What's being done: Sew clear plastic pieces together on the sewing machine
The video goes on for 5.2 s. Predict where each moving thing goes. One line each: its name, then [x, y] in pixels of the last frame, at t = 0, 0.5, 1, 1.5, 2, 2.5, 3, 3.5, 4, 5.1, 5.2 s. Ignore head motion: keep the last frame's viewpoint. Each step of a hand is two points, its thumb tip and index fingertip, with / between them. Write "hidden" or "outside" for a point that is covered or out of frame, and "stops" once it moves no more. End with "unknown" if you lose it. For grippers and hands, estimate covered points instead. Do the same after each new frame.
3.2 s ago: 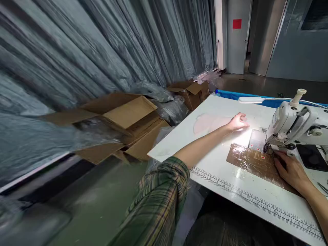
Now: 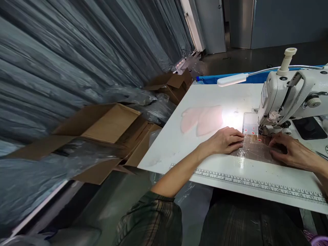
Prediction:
translucent plastic piece: [255, 147] [265, 150] [253, 147] [245, 143] [247, 145] [247, 144] [246, 143] [246, 144] [246, 145] [246, 144] [248, 145]
left hand: [243, 146]/[244, 144] [251, 164]/[255, 157] [246, 135]/[248, 132] [245, 143]/[242, 128] [247, 138]/[243, 127] [242, 142]/[239, 126] [240, 139]/[237, 122] [241, 142]/[239, 126] [241, 142]/[240, 126] [246, 135]/[244, 130] [250, 140]/[249, 139]
right hand: [270, 150]/[269, 147] [272, 139]/[280, 143] [255, 141]/[258, 143] [258, 151]/[249, 145] [262, 149]/[253, 142] [262, 148]/[252, 143] [262, 148]/[253, 143] [262, 150]/[252, 144] [262, 149]/[252, 145] [262, 154]/[252, 152] [262, 154]/[252, 152]

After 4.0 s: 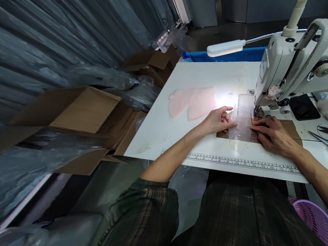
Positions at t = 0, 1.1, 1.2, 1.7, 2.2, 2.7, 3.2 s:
left hand: [236, 125]/[234, 109] [241, 118]/[239, 113] [245, 123]/[243, 122] [253, 121]/[251, 114] [251, 122]/[254, 113] [252, 122]/[255, 115] [250, 126]/[250, 126]

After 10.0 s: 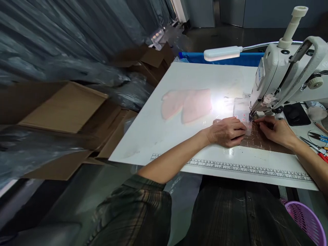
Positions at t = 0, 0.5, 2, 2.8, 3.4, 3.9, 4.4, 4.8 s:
translucent plastic piece: [243, 120] [242, 120] [242, 121] [241, 114] [241, 113] [241, 111] [241, 110] [239, 105]
left hand: [242, 136]/[243, 136] [242, 134]/[245, 134] [245, 135]/[246, 135] [243, 134]/[247, 130] [243, 134]/[247, 124] [243, 133]/[247, 121] [244, 129]/[248, 118] [242, 118]/[248, 108]
right hand: [259, 124]/[253, 123] [255, 132]/[248, 128] [255, 132]/[248, 128] [254, 129]/[249, 124] [255, 130]/[249, 124] [262, 115]/[264, 127] [263, 120]/[263, 125] [265, 122]/[261, 122]

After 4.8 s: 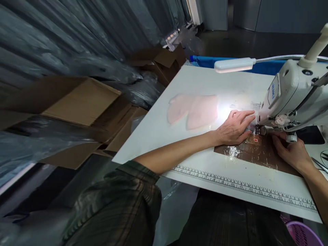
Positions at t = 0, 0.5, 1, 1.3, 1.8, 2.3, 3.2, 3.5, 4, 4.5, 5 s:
translucent plastic piece: [247, 116] [241, 88] hidden hidden hidden hidden hidden hidden hidden hidden hidden
translucent plastic piece: hidden hidden hidden hidden hidden [204, 110] [214, 135] [254, 170] [252, 178] [253, 146] [259, 149]
left hand: [250, 130]/[256, 120] [251, 93]/[251, 91] [232, 102]/[230, 105] [235, 101]/[236, 101] [237, 98]/[235, 89] [209, 112]/[203, 112] [223, 132]/[221, 135] [254, 182]/[242, 174] [255, 167]/[254, 154] [243, 140]/[243, 132] [245, 144]/[246, 137]
right hand: [274, 137]/[269, 136] [272, 137]/[266, 135] [270, 139]/[263, 136] [270, 140]/[264, 135] [269, 141]/[264, 135] [269, 142]/[265, 135] [260, 156]/[258, 139] [255, 181]/[259, 176] [254, 187]/[247, 175] [261, 139]/[262, 140] [267, 156]/[281, 157]

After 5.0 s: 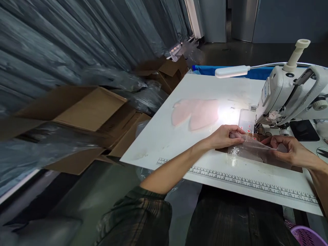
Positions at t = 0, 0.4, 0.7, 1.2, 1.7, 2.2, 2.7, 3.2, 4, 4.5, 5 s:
translucent plastic piece: [256, 145] [255, 143] [254, 143] [248, 145] [244, 144] [242, 143] [242, 143] [241, 143] [246, 144] stops
left hand: [244, 141]/[244, 136] [243, 135]/[241, 128] [244, 132]/[242, 126] [244, 145]/[243, 137] [240, 136]/[238, 127] [236, 136]/[236, 127] [238, 136]/[236, 127] [236, 131]/[235, 124] [251, 138]/[254, 131] [249, 141]/[255, 132] [251, 141]/[254, 131]
right hand: [263, 150]/[276, 151] [265, 141]/[268, 137] [263, 142]/[270, 141] [259, 142]/[255, 139] [257, 143]/[249, 136] [259, 146]/[250, 140] [261, 147]/[250, 143] [259, 151]/[249, 149] [260, 147]/[250, 141] stops

